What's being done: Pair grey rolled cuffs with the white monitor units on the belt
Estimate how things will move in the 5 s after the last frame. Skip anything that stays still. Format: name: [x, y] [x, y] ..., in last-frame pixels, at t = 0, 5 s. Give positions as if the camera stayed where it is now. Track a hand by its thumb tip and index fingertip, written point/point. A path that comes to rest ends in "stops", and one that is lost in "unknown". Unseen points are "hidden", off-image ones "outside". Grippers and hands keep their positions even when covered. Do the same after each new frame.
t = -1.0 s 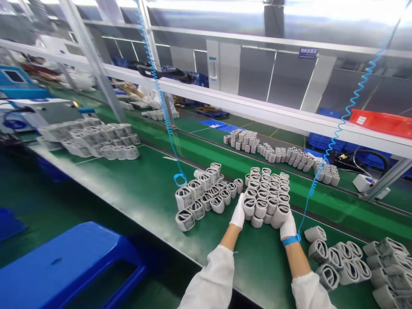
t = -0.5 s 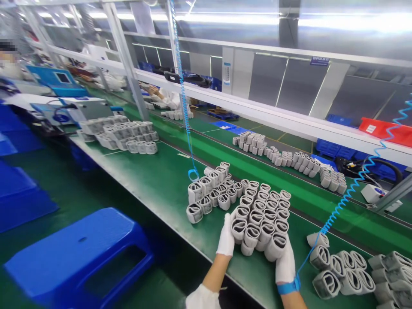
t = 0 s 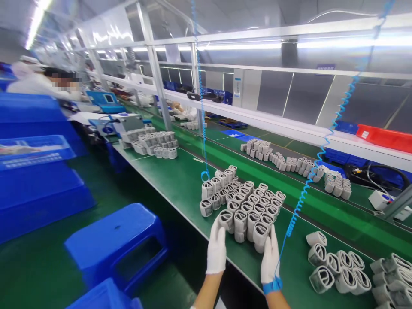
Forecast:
bunch of grey rolled cuffs: [252, 215] [260, 209]
left hand: [221, 225]/[218, 216] [300, 216]/[300, 216]
right hand: [269, 238]/[273, 226] [297, 219]/[294, 214]

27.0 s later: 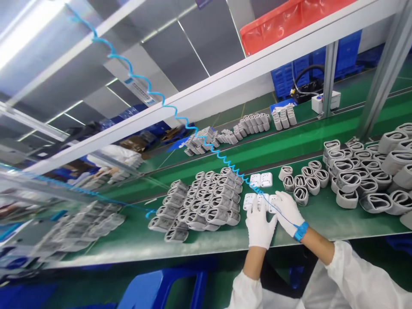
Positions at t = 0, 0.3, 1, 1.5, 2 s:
set of white monitor units: [261, 203] [261, 203] [261, 197] [261, 193] [262, 192]
left hand: [272, 216]/[263, 197] [272, 219]/[263, 201] [261, 203]/[254, 193] [258, 197]/[256, 187] [260, 190]/[260, 182]
right hand: [276, 207]/[271, 202] [277, 207]/[270, 200] [270, 204]/[268, 192] [270, 202]/[265, 190] [270, 200]/[267, 186]

